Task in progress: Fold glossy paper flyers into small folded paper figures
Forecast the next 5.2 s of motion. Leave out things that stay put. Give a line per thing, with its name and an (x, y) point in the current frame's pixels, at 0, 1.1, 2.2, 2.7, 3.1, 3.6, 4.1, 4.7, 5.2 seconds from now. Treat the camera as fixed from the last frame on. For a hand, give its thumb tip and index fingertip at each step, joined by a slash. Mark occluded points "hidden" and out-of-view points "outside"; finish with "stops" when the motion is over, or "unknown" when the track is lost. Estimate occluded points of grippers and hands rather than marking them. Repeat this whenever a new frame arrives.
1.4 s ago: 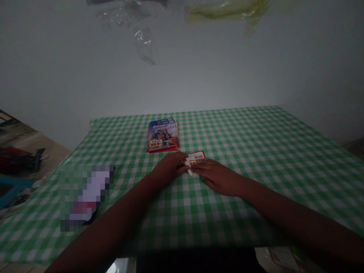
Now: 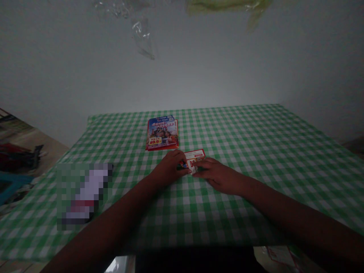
left hand: (190, 172)/(187, 165) (191, 170)/(190, 165) (189, 170)/(190, 165) (190, 171)/(189, 164) (189, 169)/(187, 165) (188, 168)/(186, 164) (185, 165)/(186, 164) (171, 162)/(183, 161) (191, 176)/(193, 167)
right hand: (206, 178)/(193, 178) (202, 174)/(189, 166) (192, 173)/(188, 164) (191, 173)/(188, 164) (192, 174)/(188, 165) (192, 174)/(186, 162) (193, 175)/(188, 163) (194, 174)/(188, 163) (198, 170)/(189, 165)

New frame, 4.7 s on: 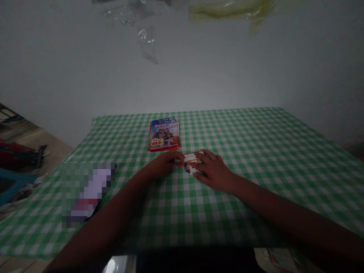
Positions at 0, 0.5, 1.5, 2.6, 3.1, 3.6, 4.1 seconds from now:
left hand: (172, 163)/(184, 162) (192, 177)/(194, 168) (180, 166)/(188, 170) (183, 167)/(190, 167) (176, 166)/(190, 167) (179, 166)/(188, 166) (171, 166)/(186, 166)
right hand: (195, 175)/(189, 164) (199, 171)/(190, 166) (204, 183)/(191, 180) (198, 187)/(190, 177) (203, 187)/(194, 182) stops

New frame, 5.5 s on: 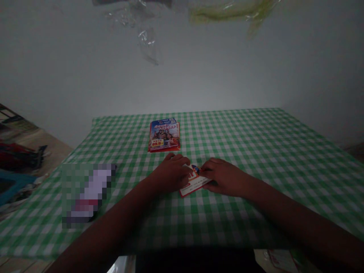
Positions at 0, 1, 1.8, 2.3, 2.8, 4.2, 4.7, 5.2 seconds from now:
folded glossy paper flyer: (193, 179) (195, 178) (190, 169) (189, 168) (189, 168) (192, 169) (192, 167) (195, 166)
left hand: (188, 179)/(192, 175) (192, 181)/(197, 173) (190, 169)/(192, 160) (190, 170)/(192, 159) (183, 169)/(191, 159) (187, 172)/(194, 159) (189, 167)/(192, 158) (188, 170)/(191, 156)
right hand: (205, 186)/(199, 178) (199, 173)/(199, 170) (194, 194)/(190, 171) (195, 191)/(190, 169) (199, 182)/(193, 169) (214, 168)/(206, 162) (198, 183)/(191, 168) (208, 164)/(205, 156)

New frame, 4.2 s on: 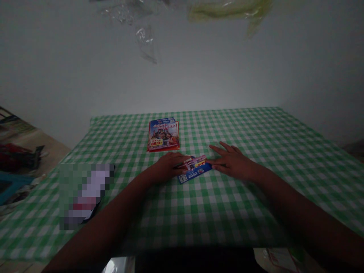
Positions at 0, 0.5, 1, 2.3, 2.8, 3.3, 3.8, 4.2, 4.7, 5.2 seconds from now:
folded glossy paper flyer: (192, 168) (192, 166) (194, 165) (200, 163) (211, 155) (195, 171) (197, 169) (196, 165) (193, 161) (191, 162)
left hand: (187, 172)/(193, 159) (189, 167)/(192, 157) (188, 170)/(191, 156) (188, 176)/(194, 162) (184, 160)/(188, 153) (196, 184)/(198, 166) (193, 183)/(195, 168) (189, 170)/(191, 170) (187, 164)/(187, 166) (184, 170)/(190, 165)
right hand: (214, 167)/(206, 162) (198, 183)/(191, 167) (208, 164)/(205, 155) (209, 150)/(208, 152) (204, 173)/(199, 164) (203, 176)/(193, 168) (206, 177)/(198, 170) (204, 167)/(199, 165) (195, 185)/(188, 167) (197, 187)/(188, 167)

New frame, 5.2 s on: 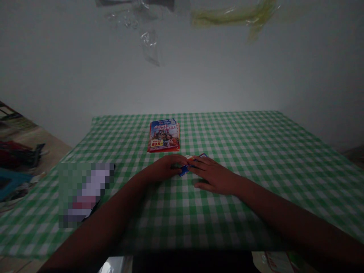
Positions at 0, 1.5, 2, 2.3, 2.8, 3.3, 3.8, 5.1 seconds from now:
left hand: (183, 171)/(189, 166) (184, 170)/(193, 169) (185, 169)/(193, 170) (185, 172)/(191, 167) (184, 172)/(189, 165) (187, 173)/(189, 166) (187, 173)/(193, 167) (185, 178)/(193, 173)
right hand: (195, 188)/(187, 169) (193, 195)/(183, 177) (192, 193)/(182, 177) (195, 182)/(185, 171) (196, 183)/(189, 165) (201, 179)/(196, 162) (203, 179)/(196, 164) (204, 174)/(199, 162)

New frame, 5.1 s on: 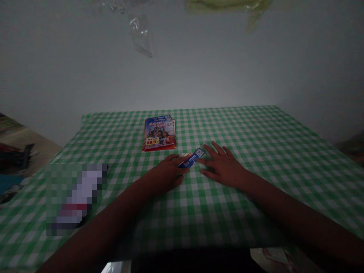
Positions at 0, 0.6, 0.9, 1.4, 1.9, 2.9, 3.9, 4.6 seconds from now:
left hand: (182, 177)/(190, 172) (187, 176)/(193, 168) (186, 180)/(193, 171) (180, 186)/(187, 180) (184, 180)/(192, 176) (184, 176)/(187, 172) (182, 171)/(188, 156) (184, 173)/(187, 167)
right hand: (202, 173)/(197, 160) (204, 165)/(198, 155) (204, 170)/(193, 164) (203, 171)/(194, 164) (203, 176)/(190, 169) (200, 165)/(197, 155) (201, 167)/(200, 158) (203, 167)/(203, 166)

